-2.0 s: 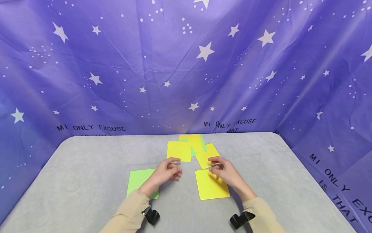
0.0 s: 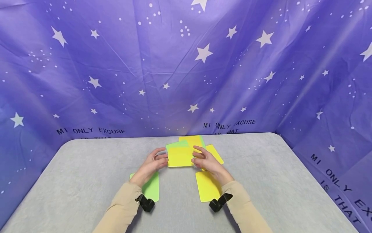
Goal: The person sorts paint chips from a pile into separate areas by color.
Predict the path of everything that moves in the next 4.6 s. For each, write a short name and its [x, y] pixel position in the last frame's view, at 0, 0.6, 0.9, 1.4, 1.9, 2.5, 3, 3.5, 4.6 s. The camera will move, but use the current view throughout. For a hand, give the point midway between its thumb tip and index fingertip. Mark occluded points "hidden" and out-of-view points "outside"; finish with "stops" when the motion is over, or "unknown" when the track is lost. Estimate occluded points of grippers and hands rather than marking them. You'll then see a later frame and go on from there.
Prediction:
yellow paint chip: [181, 157] [183, 160] [185, 162] [188, 164] [193, 167] [203, 173] [209, 180] [213, 184] [214, 186]
left hand: [169, 155] [173, 161] [174, 161] [178, 164] [183, 166] [191, 173] [197, 180] [203, 185] [204, 185]
right hand: [195, 154] [196, 158] [197, 160] [200, 161] [206, 165] [215, 172] [220, 179] [226, 184] [223, 180]

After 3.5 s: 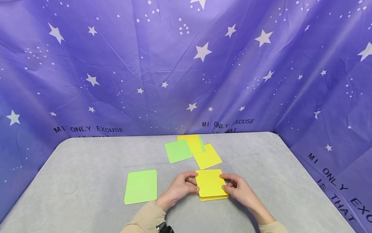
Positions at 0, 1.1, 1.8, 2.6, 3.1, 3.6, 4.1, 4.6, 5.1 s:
green paint chip: [178, 151] [178, 151] [178, 151] [178, 151] [177, 150] [179, 151] [182, 155] [185, 161] [184, 167]
left hand: [202, 184] [202, 184] [185, 169] [168, 158] [166, 155] [167, 154] [170, 157] [174, 162] [175, 167]
right hand: [224, 183] [221, 179] [213, 167] [197, 154] [193, 148] [194, 148] [195, 153] [197, 159] [197, 164]

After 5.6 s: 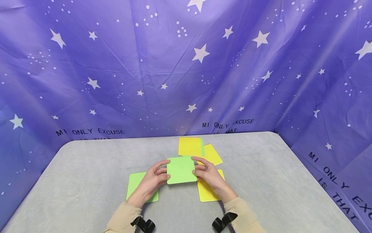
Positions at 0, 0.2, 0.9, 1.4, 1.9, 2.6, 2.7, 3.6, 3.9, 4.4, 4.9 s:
green paint chip: [181, 170] [180, 171] [165, 179] [155, 185] [141, 187] [138, 191] stops
left hand: [172, 170] [170, 171] [157, 180] [147, 186] [134, 190] [125, 189] [126, 188] [140, 179] [147, 176] [158, 170] [172, 159]
right hand: [194, 166] [192, 167] [179, 175] [169, 182] [159, 185] [159, 183] [163, 181] [180, 173] [186, 170] [199, 162] [207, 153]

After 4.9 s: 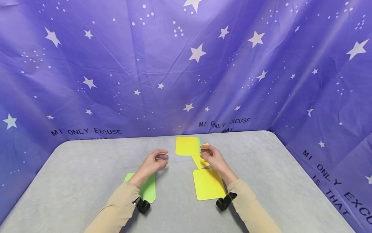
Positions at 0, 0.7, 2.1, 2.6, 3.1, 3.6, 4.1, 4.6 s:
yellow paint chip: [187, 146] [187, 146] [190, 154] [191, 159] [194, 165] [201, 173] [208, 181] [211, 183]
left hand: [169, 158] [178, 148] [181, 154] [182, 158] [185, 165] [190, 173] [197, 181] [201, 184]
right hand: [203, 152] [201, 146] [202, 153] [204, 157] [207, 163] [213, 171] [219, 179] [223, 181]

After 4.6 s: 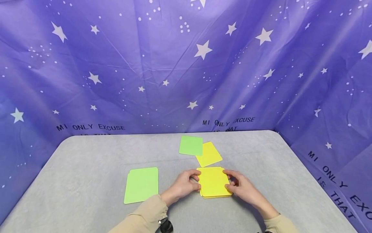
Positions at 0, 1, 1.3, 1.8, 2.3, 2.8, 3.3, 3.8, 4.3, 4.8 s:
green paint chip: [191, 146] [191, 146] [191, 146] [191, 146] [191, 144] [191, 145] [192, 147] [194, 152] [193, 159] [190, 165]
left hand: [204, 182] [188, 168] [185, 162] [180, 151] [181, 146] [183, 146] [183, 147] [182, 152] [182, 157] [180, 163]
right hand: [226, 180] [224, 170] [221, 163] [212, 154] [206, 148] [206, 145] [208, 147] [209, 151] [208, 158] [204, 162]

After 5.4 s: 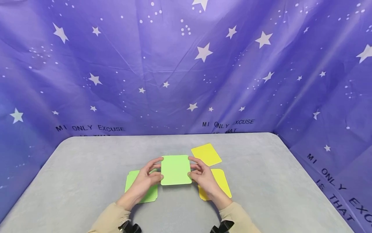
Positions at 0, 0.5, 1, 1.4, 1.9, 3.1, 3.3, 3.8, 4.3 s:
green paint chip: [176, 170] [162, 176] [152, 182] [145, 185] stops
left hand: [166, 168] [149, 176] [139, 182] [132, 186] [128, 186] [164, 175] [173, 175] [192, 171] [199, 160]
right hand: [191, 166] [176, 171] [166, 177] [159, 180] [158, 182] [200, 170] [206, 167] [218, 159] [219, 153]

